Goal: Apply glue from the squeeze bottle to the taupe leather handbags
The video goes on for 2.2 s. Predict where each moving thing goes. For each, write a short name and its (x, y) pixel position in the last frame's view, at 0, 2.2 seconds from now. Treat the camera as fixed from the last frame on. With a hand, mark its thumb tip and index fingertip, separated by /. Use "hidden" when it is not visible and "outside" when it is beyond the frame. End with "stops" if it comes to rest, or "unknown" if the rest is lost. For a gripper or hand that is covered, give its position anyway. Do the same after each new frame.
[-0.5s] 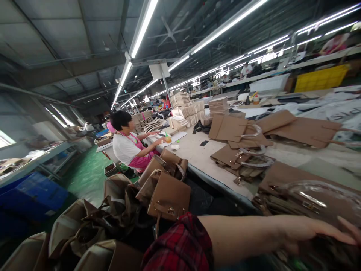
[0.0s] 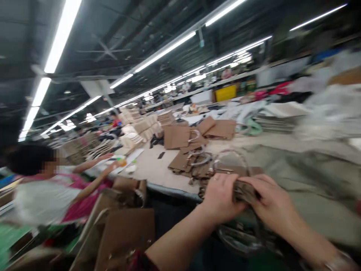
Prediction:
taupe leather handbag: (240, 192) (233, 164)
left hand: (247, 200)/(239, 176) (238, 142)/(231, 141)
right hand: (248, 193)/(237, 184) (318, 180)/(305, 168)

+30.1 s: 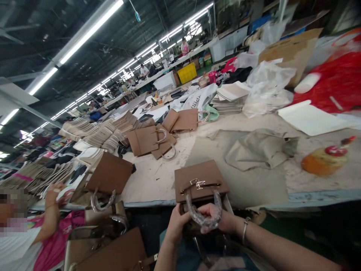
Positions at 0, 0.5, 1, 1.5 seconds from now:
taupe leather handbag: (200, 192) (194, 197) (190, 205) (198, 205)
left hand: (195, 212)/(190, 205) (186, 217)/(187, 213) unknown
right hand: (199, 236)/(196, 226) (219, 224)/(214, 191) (212, 227)/(210, 226) (216, 236)/(210, 227)

